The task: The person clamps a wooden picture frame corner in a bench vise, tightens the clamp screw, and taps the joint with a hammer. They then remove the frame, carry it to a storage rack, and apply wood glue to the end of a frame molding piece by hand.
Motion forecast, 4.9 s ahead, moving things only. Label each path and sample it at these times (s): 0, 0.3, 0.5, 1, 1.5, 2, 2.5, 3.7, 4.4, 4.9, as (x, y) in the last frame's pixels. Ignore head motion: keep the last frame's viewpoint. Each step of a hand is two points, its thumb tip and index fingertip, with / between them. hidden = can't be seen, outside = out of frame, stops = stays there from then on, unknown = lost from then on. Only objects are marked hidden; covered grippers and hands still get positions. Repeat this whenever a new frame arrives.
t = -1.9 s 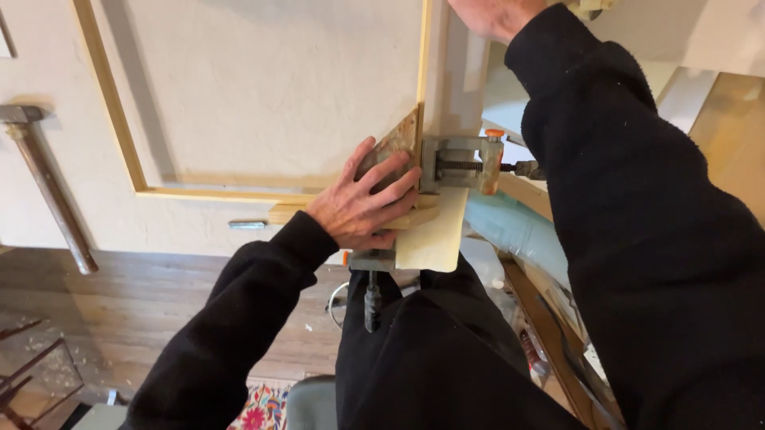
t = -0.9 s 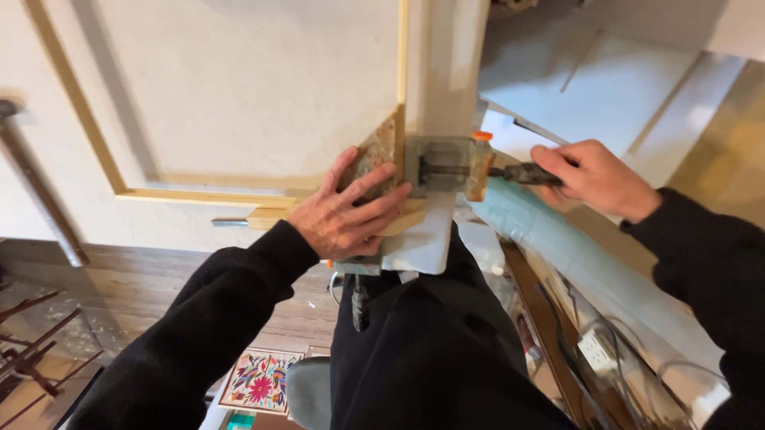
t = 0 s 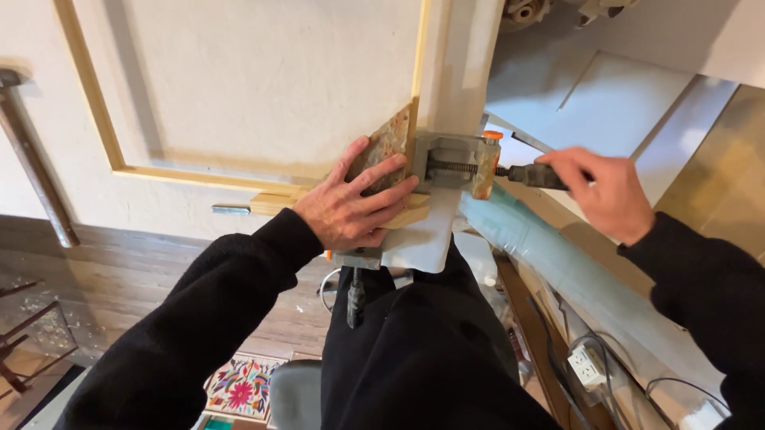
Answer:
black clamp screw handle: (547, 177) (543, 178) (536, 175) (508, 167) (516, 157) (521, 152) (521, 152) hidden hidden hidden
black clamp screw handle: (355, 305) (355, 305) (355, 305) (355, 305) (355, 305) (350, 283) (339, 278) (347, 311) stops
light wooden picture frame: (249, 72) (249, 72) (249, 72) (249, 72) (249, 72) (249, 72) (249, 72) (249, 67) (254, 63) (256, 57)
left hand: (382, 227)/(405, 196) (381, 231)/(402, 197) (379, 227)/(401, 195) (374, 221)/(392, 191) (366, 218)/(383, 184) (364, 213)/(386, 179) (354, 205)/(379, 173) (249, 180)/(261, 172) (259, 179)/(271, 171) (258, 179)/(274, 174)
right hand: (556, 165)/(547, 158) (527, 197)/(541, 160) (539, 177)/(530, 160) (510, 163)/(520, 161) (493, 170)/(526, 128) (327, 290)/(347, 285) (318, 272)/(347, 273) (322, 227)/(363, 216) stops

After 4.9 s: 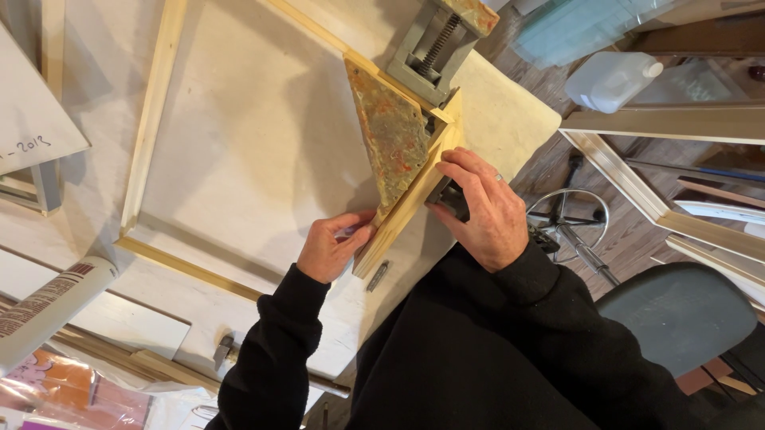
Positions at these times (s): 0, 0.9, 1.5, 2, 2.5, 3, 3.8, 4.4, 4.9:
black clamp screw handle: (544, 241) (544, 241) (544, 241) (543, 239) hidden hidden hidden hidden (575, 212)
light wooden picture frame: (277, 170) (275, 148) (282, 144) (282, 152) (283, 154) (283, 149) (282, 143) (280, 134) (286, 136)
short wooden spacer strip: (404, 203) (404, 203) (404, 203) (404, 203) (404, 203) (407, 205) (408, 205) (413, 190) (418, 181)
left hand: (369, 229)/(375, 214) (372, 226)/(375, 212) (372, 227)/(375, 212) (374, 228)/(378, 215) (373, 228)/(376, 213) (376, 224)/(380, 210) (378, 222)/(382, 207) (379, 214)/(381, 197) (373, 214)/(376, 199)
right hand: (433, 208)/(443, 166) (466, 202)/(478, 156) (475, 211)/(493, 162) (539, 248)/(525, 230) (472, 167)/(497, 125) (461, 126)/(479, 110) (463, 124)/(472, 111) (473, 110)/(488, 101) (480, 131)/(518, 99)

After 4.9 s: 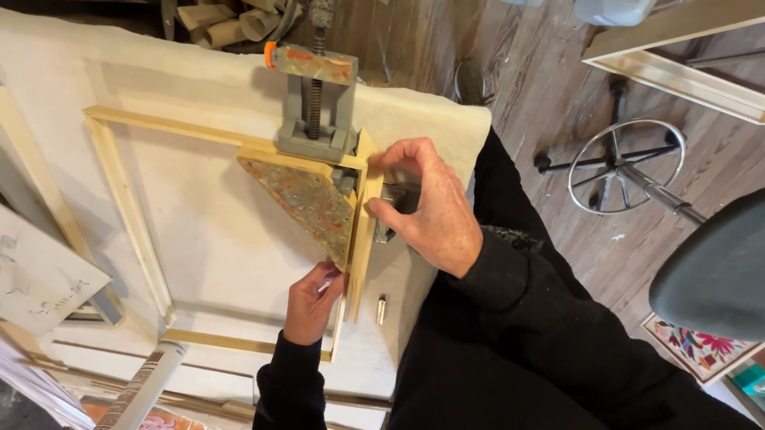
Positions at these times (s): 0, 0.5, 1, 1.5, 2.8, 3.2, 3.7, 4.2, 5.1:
black clamp screw handle: hidden hidden hidden hidden hidden hidden (260, 27) (260, 27) (314, 113)
black clamp screw handle: (516, 240) (516, 240) (516, 240) (516, 240) (500, 239) (482, 237) (481, 233) (468, 230) (441, 318)
short wooden spacer strip: (363, 242) (364, 241) (367, 244) (366, 242) (346, 249) stops
left hand: (342, 280)/(344, 261) (342, 277)/(344, 258) (342, 278)/(345, 260) (342, 277)/(345, 257) (335, 278)/(339, 260) (335, 277)/(338, 259) (313, 262)/(305, 243) (365, 195)/(328, 162) (476, 285)/(487, 284)
right hand: (371, 203)/(395, 160) (360, 223)/(396, 157) (362, 225)/(400, 166) (363, 223)/(398, 173) (505, 221)/(507, 250) (480, 247)/(480, 222) (475, 238)/(479, 227) (469, 236)/(477, 222) (366, 119)/(317, 88)

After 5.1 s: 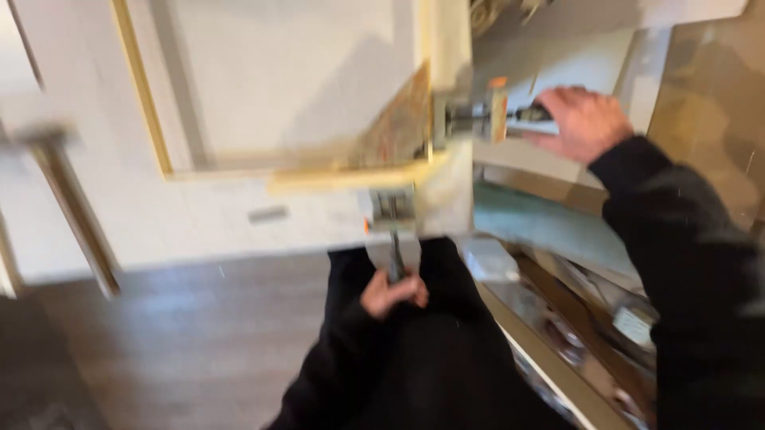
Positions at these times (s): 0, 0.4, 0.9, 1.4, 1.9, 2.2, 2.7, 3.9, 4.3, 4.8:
small metal strip of nails: (268, 215) (268, 215) (268, 215) (274, 233) (270, 262) (262, 266) (268, 265) (179, 264) stops
black clamp screw handle: (540, 113) (519, 109) (511, 93) (468, 107) stops
black clamp screw handle: (397, 272) (396, 265) (386, 283) (332, 280) (332, 280) (332, 280) (332, 280) (332, 280) hidden hidden
left hand: (416, 284)/(417, 292) (410, 250)/(404, 262) (390, 250)/(370, 243) (262, 238)/(257, 233) (247, 277)/(254, 267) (242, 283)/(245, 276) (239, 276)/(247, 272) (176, 320)/(150, 327) (166, 355)/(167, 349) (185, 377)/(185, 374)
right hand: (528, 148)/(541, 109) (513, 123)/(526, 116) (499, 119)/(519, 97) (290, 259)/(278, 245) (244, 281)/(229, 272) (242, 284)/(228, 276) (251, 278)/(246, 271) (220, 287)/(222, 293) (185, 333)/(189, 331) (127, 307)/(168, 288)

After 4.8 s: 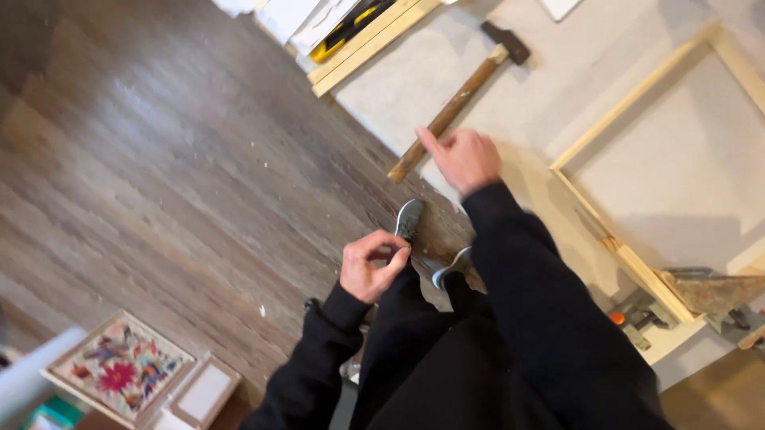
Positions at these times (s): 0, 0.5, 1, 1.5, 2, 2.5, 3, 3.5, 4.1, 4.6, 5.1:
wooden-handled hammer: (466, 93) (608, 170) outside outside (755, 313) (737, 419) (704, 414) (706, 406) (707, 386) (709, 383) (729, 402)
left hand: (405, 249)/(405, 245) (523, 253)/(527, 246) (682, 322)/(696, 322) (676, 316)/(687, 315) (678, 315)/(689, 313) (685, 314)/(691, 314) (684, 315)/(694, 314) (676, 310)/(689, 311) (675, 307)/(684, 308) stops
right hand: (419, 137)/(445, 163) (559, 218)/(563, 207) (702, 337)/(714, 353) (685, 316)/(707, 332) (679, 314)/(699, 324) (684, 418)/(698, 407) (657, 424)/(678, 408) (661, 417)/(681, 401) (661, 405)/(686, 388) (665, 407)/(689, 390) (681, 414)/(704, 396)

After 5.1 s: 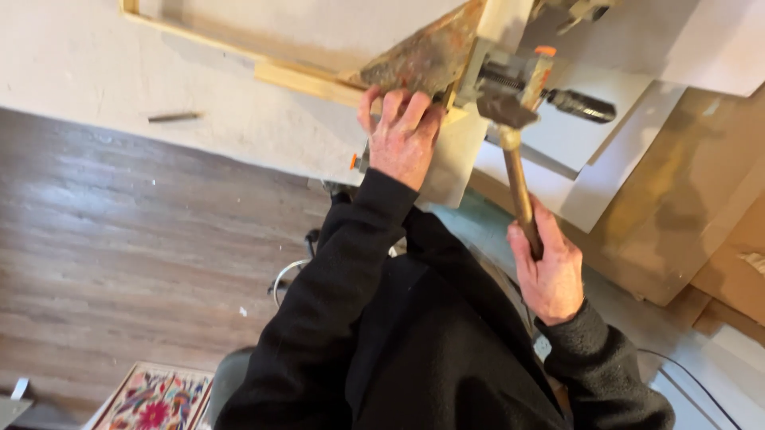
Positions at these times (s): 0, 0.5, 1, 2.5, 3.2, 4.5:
wooden-handled hammer: (518, 185) (540, 198) (519, 187) (508, 158) (526, 189) (5, 73)
black clamp screw handle: (582, 106) (582, 106) (582, 106) (582, 106) (582, 106) (561, 131)
left hand: (437, 119)/(438, 114) (426, 136)/(433, 44) (424, 129)/(432, 44) (420, 134)/(423, 49) (411, 126)/(426, 55) (338, 261)/(337, 225)
right hand: (515, 224)/(530, 188) (539, 257)/(539, 234) (526, 246)/(526, 231) (507, 217)/(514, 212) (517, 231)/(523, 223) (509, 141)/(526, 118)

